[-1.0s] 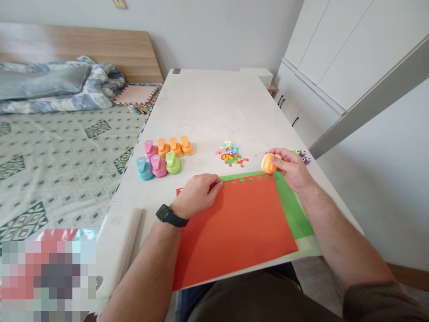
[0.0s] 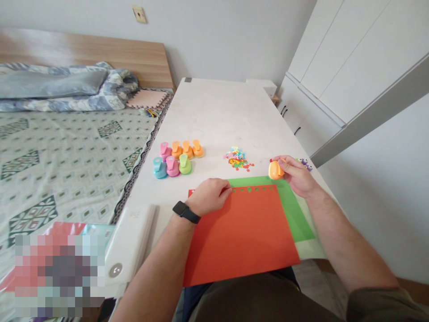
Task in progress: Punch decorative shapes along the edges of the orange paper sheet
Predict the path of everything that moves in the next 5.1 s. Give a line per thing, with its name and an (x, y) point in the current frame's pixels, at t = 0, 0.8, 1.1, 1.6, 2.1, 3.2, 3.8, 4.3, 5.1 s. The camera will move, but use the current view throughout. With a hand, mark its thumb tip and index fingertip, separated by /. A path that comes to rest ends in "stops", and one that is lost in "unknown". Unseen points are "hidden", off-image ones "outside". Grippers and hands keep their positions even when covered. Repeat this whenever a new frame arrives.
large orange craft punch: (276, 170) (260, 168) (257, 162) (254, 164) (248, 160) (273, 162) stops
right hand: (278, 161)/(274, 162) (260, 158)/(261, 161) (258, 153)/(259, 156) (253, 153)/(255, 158) (249, 147)/(251, 153) (281, 150)/(273, 155) (280, 150)/(274, 156) (280, 150)/(274, 156) (279, 150)/(270, 158)

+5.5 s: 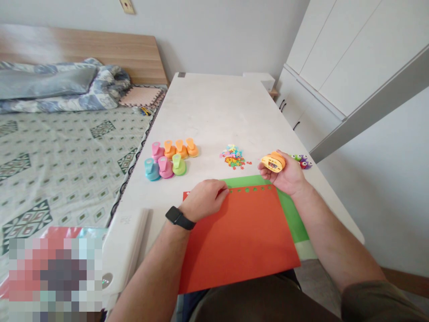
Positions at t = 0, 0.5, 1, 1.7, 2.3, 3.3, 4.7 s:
large orange craft punch: (273, 162) (269, 163) (256, 164) (251, 159) (248, 162) (228, 155) (189, 165)
right hand: (276, 151)/(265, 160) (274, 148)/(265, 160) (263, 156)/(257, 160) (252, 144)/(250, 154) (247, 149)/(246, 157) (231, 140)/(226, 153) (179, 154)/(192, 161)

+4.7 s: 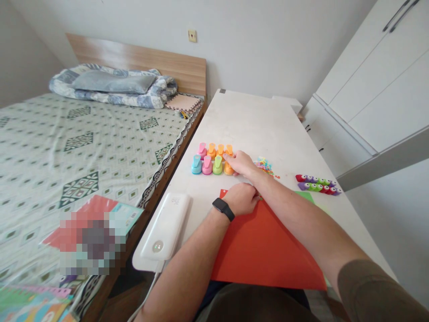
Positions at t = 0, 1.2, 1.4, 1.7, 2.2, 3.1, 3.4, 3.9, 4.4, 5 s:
left hand: (260, 197)/(258, 199) (256, 196)/(264, 182) stops
right hand: (223, 155)/(230, 163) (193, 175)/(189, 154) (194, 172)/(191, 156) (195, 169)/(193, 154) (207, 174)/(210, 139) (219, 168)/(230, 145) (220, 169)/(231, 146) (223, 167)/(231, 146) (224, 165)/(230, 147) (235, 164)/(240, 148)

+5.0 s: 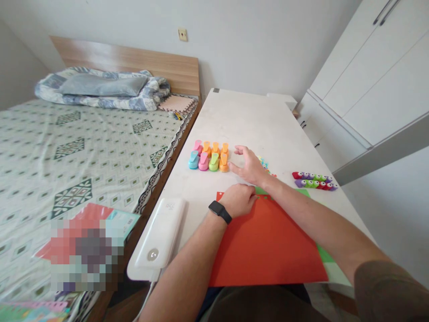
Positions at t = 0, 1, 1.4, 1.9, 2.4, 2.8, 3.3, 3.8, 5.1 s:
orange paper sheet: (263, 237) (263, 237) (263, 237) (263, 237) (270, 230) (274, 214) (285, 203) (279, 207) (286, 222)
small red craft punch: (296, 175) (296, 175) (296, 173) (304, 165) (310, 165) (321, 164) (328, 163) (313, 167) (286, 181)
left hand: (255, 196)/(252, 200) (258, 194)/(255, 199) (259, 194)/(255, 199) (258, 195)/(255, 199) (261, 189)/(257, 195) (261, 183)/(255, 190) (266, 181)/(260, 186) (265, 185)/(261, 185) (268, 190)/(262, 197)
right hand: (230, 165)/(234, 148) (302, 173)/(304, 168) (301, 173)/(300, 172) (309, 169)/(308, 165) (317, 169)/(318, 165) (329, 167)/(329, 164) (338, 166)/(340, 164) (324, 169)/(325, 167) (296, 181)/(293, 179)

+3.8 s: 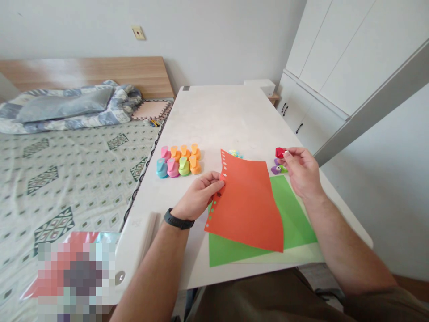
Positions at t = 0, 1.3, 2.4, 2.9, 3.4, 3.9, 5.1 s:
orange paper sheet: (246, 202) (258, 215) (260, 217) (262, 222) (263, 228) (265, 230) (258, 226)
small red craft punch: (280, 153) (256, 173) (257, 175) (258, 171) (258, 161) (237, 163) (237, 165)
left hand: (225, 184)/(224, 184) (234, 187)/(232, 195) (233, 184)/(228, 193) (234, 188)/(232, 195) (233, 193)/(231, 199) (233, 194)/(231, 200) (233, 187)/(227, 196)
right hand: (286, 154)/(288, 151) (260, 172)/(260, 170) (258, 181)/(257, 169) (260, 178)/(259, 166) (259, 169)/(257, 156) (238, 171)/(234, 160) (238, 170)/(232, 161)

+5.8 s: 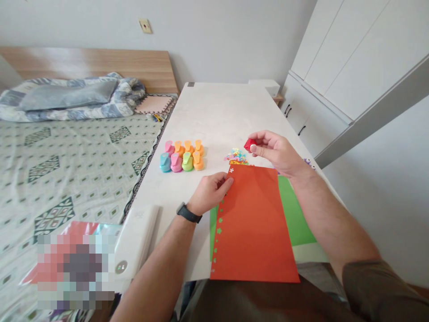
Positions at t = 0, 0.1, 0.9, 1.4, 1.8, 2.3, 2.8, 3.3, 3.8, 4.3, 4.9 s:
orange paper sheet: (253, 220) (254, 221) (263, 218) (260, 223) stops
small red craft punch: (250, 145) (256, 140) (256, 149) (249, 157) (248, 157) (246, 158) (247, 157) (246, 157) (245, 158) (245, 159) (243, 162)
left hand: (233, 180)/(231, 188) (234, 180)/(230, 188) (249, 172)/(243, 181) (245, 178)/(238, 188) stops
right hand: (251, 149)/(250, 140) (256, 144)/(256, 134) (256, 156)/(252, 145) (249, 162)/(244, 154) (248, 162)/(243, 154) (246, 164)/(241, 156) (247, 163)/(243, 155) (247, 163)/(241, 155) (246, 164)/(242, 155) (247, 166)/(243, 156) (245, 168)/(239, 160)

